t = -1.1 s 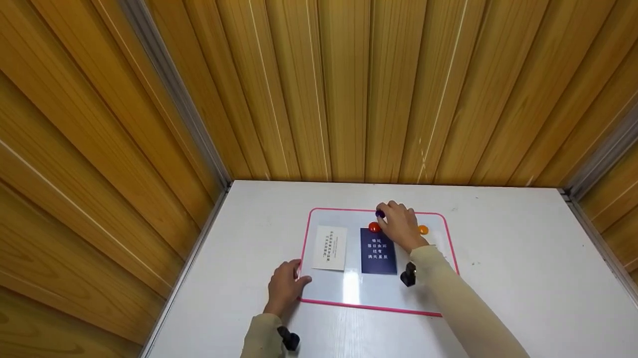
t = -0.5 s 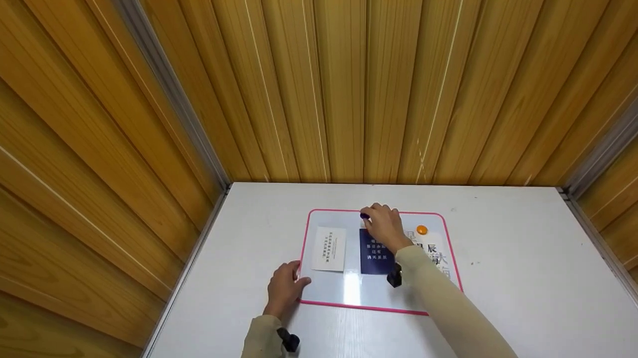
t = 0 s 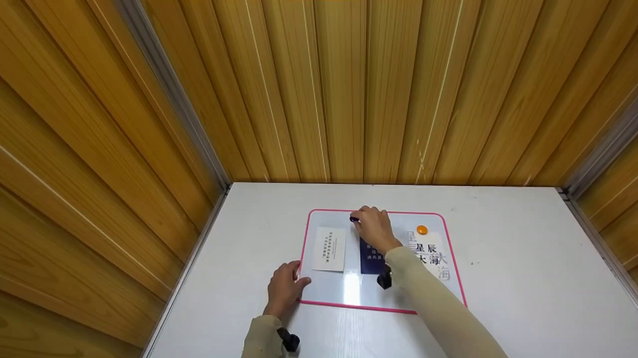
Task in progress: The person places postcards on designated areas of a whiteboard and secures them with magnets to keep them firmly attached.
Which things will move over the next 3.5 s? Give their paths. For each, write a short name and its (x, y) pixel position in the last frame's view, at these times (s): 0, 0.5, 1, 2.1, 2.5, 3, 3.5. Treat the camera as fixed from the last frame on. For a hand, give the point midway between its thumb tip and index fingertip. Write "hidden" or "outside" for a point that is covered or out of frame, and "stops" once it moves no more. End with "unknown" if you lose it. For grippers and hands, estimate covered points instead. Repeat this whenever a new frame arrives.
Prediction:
dark purple round magnet: (354, 219) (345, 221) (339, 224) (331, 227) stops
right hand: (357, 223) (348, 225) (343, 227) (335, 230) stops

